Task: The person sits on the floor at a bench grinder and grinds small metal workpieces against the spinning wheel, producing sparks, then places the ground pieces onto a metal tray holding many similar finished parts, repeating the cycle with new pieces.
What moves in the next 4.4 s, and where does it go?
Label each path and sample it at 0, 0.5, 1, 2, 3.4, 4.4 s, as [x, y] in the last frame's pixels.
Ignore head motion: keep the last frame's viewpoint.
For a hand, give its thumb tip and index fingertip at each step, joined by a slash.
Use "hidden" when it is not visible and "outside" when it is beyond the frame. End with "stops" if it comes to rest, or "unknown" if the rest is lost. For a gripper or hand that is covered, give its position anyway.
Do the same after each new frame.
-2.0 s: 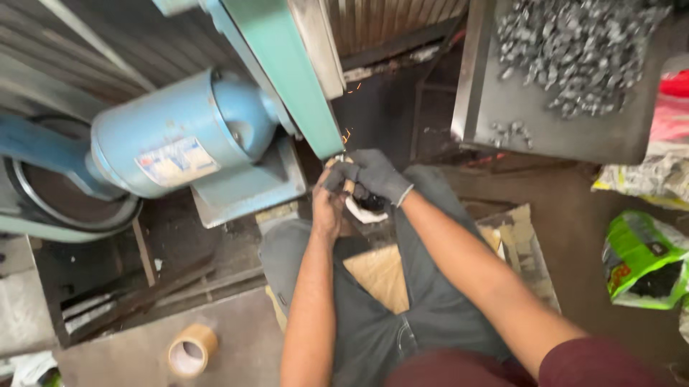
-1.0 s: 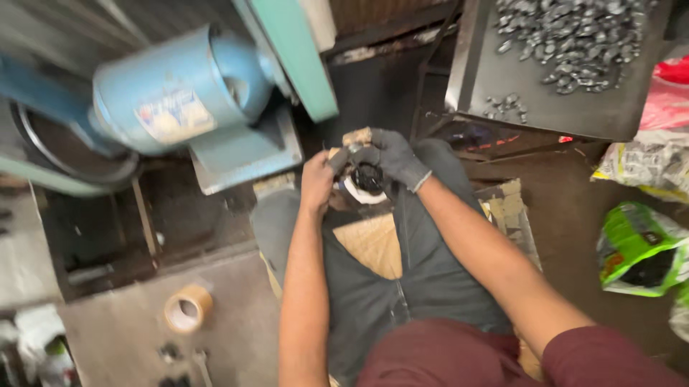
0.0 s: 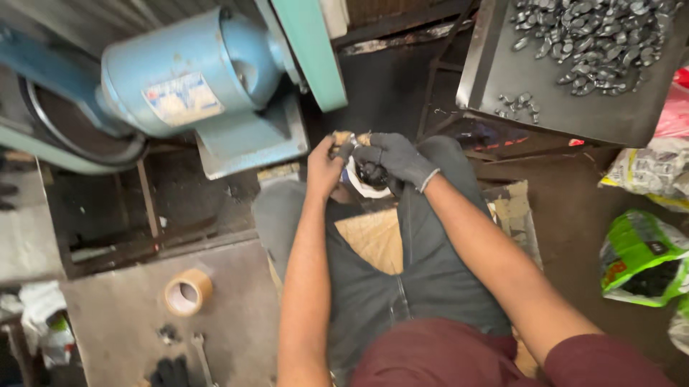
small metal workpiece: [353, 141] [337, 125] [351, 136] hidden hidden hidden
left hand: [343, 152]/[342, 137] [331, 146]/[329, 137] [340, 149]/[343, 137] [369, 180]/[367, 166] [329, 143]/[335, 126] [346, 148]/[345, 141]
right hand: [358, 153]/[360, 152] [346, 131]/[349, 130] [360, 130]/[364, 124] [506, 86]/[517, 77] [347, 125]/[349, 131] [359, 150]/[359, 132]

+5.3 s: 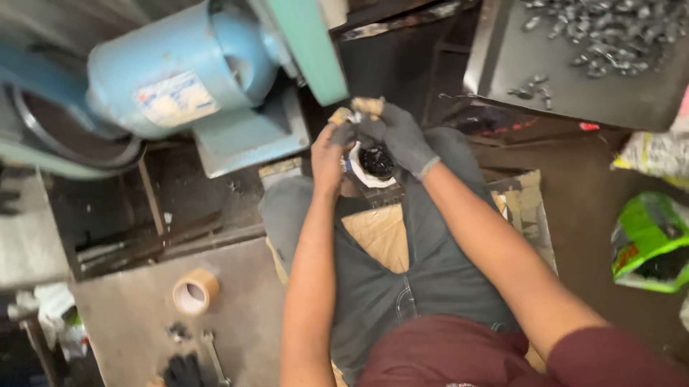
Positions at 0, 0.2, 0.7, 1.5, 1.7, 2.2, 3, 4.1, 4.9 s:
small metal workpiece: [355, 117] [356, 135] [338, 119] [354, 104] [352, 105] hidden hidden hidden hidden
small metal workpiece: hidden hidden hidden hidden hidden hidden [335, 124] [349, 120] [356, 129]
left hand: [342, 136]/[343, 121] [346, 140]/[343, 128] [333, 137]/[332, 130] [334, 130]/[345, 118] [326, 134]/[341, 119] [360, 163]/[357, 149] [338, 134]/[330, 125] [341, 139]/[339, 134] [344, 142]/[340, 126]
right hand: [365, 123]/[359, 110] [363, 151]/[372, 142] [349, 123]/[350, 124] [362, 97]/[359, 95] [358, 92]/[356, 91] [526, 72]/[547, 61] [351, 150]/[348, 145] [364, 118]/[357, 118] [360, 145]/[364, 139]

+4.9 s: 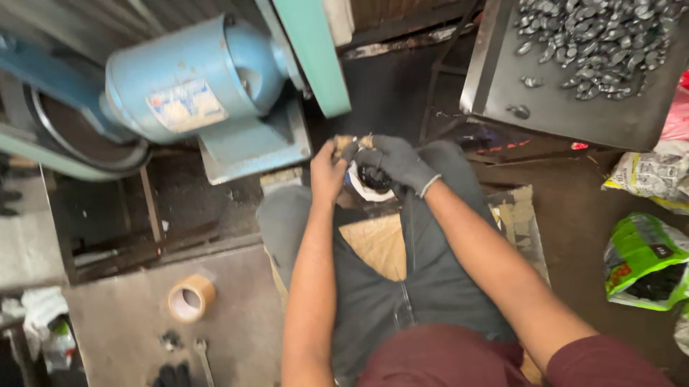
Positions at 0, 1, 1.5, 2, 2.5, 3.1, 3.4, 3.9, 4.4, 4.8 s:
small metal workpiece: [356, 142] [352, 116] hidden hidden hidden hidden hidden hidden hidden hidden
small metal workpiece: [532, 82] [532, 82] [532, 82] [445, 127] [361, 170] [346, 139] [348, 125] [352, 135] [354, 138] [367, 149]
left hand: [345, 155]/[341, 139] [331, 138]/[345, 130] [342, 151]/[351, 141] [367, 175]/[375, 153] [347, 158]/[337, 143] [345, 154]/[343, 153] [335, 155]/[340, 140] [345, 155]/[345, 140] [348, 155]/[344, 144] [352, 164]/[348, 151]
right hand: [360, 157]/[363, 152] [363, 113]/[359, 110] [397, 106]/[399, 99] [484, 81]/[487, 68] [356, 178]/[356, 175] [353, 159]/[355, 166] [345, 138]/[349, 145] [357, 152]/[360, 152] [354, 158]/[365, 152] [368, 169]/[363, 164]

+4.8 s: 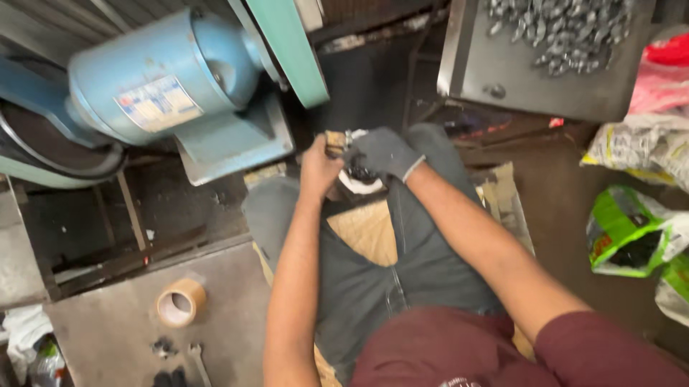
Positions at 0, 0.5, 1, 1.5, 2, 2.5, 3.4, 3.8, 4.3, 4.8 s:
small metal workpiece: [349, 138] [348, 139] [340, 142] [331, 108] [338, 132] [319, 119] [328, 104] hidden hidden hidden
small metal workpiece: [494, 91] [494, 91] [494, 91] [494, 91] [494, 91] [494, 91] [494, 91] [451, 102] [393, 117] [328, 133]
left hand: [335, 155]/[330, 142] [331, 143]/[334, 143] [328, 142]/[332, 150] [312, 137]/[327, 123] [330, 145]/[326, 136] [316, 145]/[314, 137] [311, 138]/[325, 121] [346, 164]/[344, 144] [339, 155]/[332, 135] [317, 142]/[313, 131]
right hand: [352, 159]/[346, 154] [346, 152]/[342, 126] [346, 149]/[342, 129] [343, 102]/[338, 100] [343, 148]/[345, 144] [330, 127]/[334, 127] [338, 100]/[335, 96] [484, 90]/[489, 76] [357, 141]/[348, 137] [334, 153]/[336, 157]

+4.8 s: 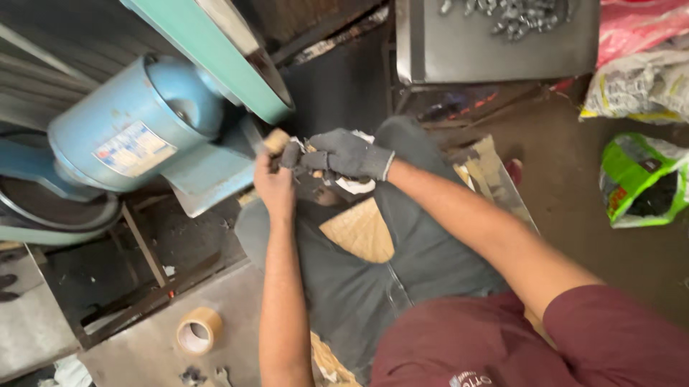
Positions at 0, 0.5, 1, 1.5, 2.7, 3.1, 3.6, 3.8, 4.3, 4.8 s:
small metal workpiece: [298, 145] [296, 124] [313, 140] [300, 120] [310, 140] [300, 116] hidden hidden hidden hidden
left hand: [296, 154]/[291, 144] [290, 150]/[301, 137] [308, 154]/[311, 156] [295, 145]/[305, 133] [307, 149]/[309, 145] [289, 151]/[299, 133] [326, 175]/[324, 159] [336, 181]/[334, 162] [337, 173]/[337, 152] [324, 161]/[316, 145]
right hand: [312, 162]/[316, 165] [299, 140]/[305, 143] [320, 139]/[314, 134] [318, 125]/[312, 119] [317, 139]/[315, 124] [305, 101]/[304, 102] outside outside [458, 46]/[465, 32] [336, 167]/[339, 160]

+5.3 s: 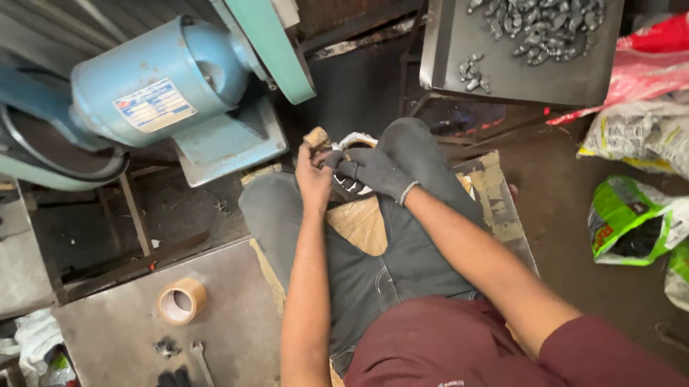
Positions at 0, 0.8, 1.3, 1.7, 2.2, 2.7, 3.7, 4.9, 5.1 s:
small metal workpiece: [329, 157] [322, 119] [324, 124] [333, 137] [322, 111] [334, 140] [327, 132] hidden hidden
left hand: [328, 158]/[316, 138] [309, 148]/[315, 131] [316, 146]/[320, 134] [324, 146]/[325, 143] [305, 138]/[317, 125] [323, 146]/[318, 135] [320, 139]/[325, 134] [341, 164]/[340, 147] [334, 151]/[330, 135]
right hand: [342, 168]/[343, 163] [319, 128]/[320, 127] [326, 128]/[330, 136] [335, 146]/[333, 133] [331, 99]/[326, 104] [336, 152]/[338, 145] [331, 131]/[336, 116] [435, 40]/[447, 26] [358, 124]/[363, 99]

